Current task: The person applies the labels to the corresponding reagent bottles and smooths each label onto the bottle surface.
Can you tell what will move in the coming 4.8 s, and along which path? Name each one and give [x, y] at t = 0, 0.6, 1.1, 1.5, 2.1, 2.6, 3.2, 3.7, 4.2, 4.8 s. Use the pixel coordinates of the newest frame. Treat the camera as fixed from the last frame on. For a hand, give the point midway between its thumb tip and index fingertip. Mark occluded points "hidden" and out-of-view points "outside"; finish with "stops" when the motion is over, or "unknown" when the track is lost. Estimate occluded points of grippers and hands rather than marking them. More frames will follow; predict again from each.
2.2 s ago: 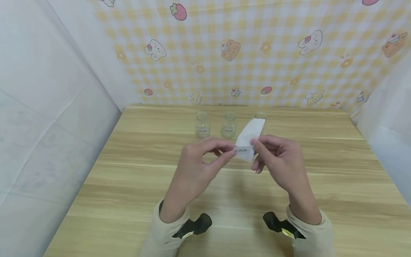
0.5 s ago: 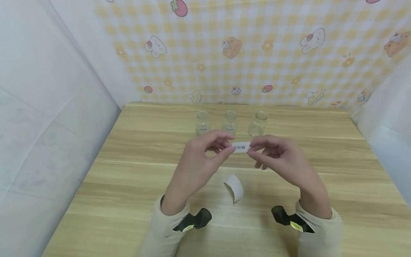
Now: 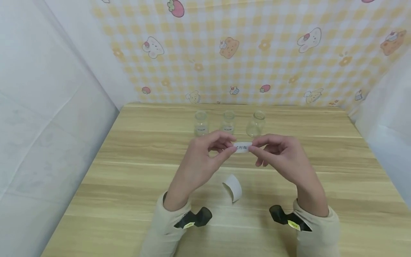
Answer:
small white printed label: [242, 148] [246, 147] [250, 143] [254, 135] [261, 124] [260, 129] [259, 133] stops
left hand: [234, 146] [237, 146] [242, 143] [246, 134] [255, 123] [254, 128] [252, 133] stops
right hand: [249, 150] [254, 151] [255, 144] [259, 137] [264, 125] [263, 130] [262, 135] stops

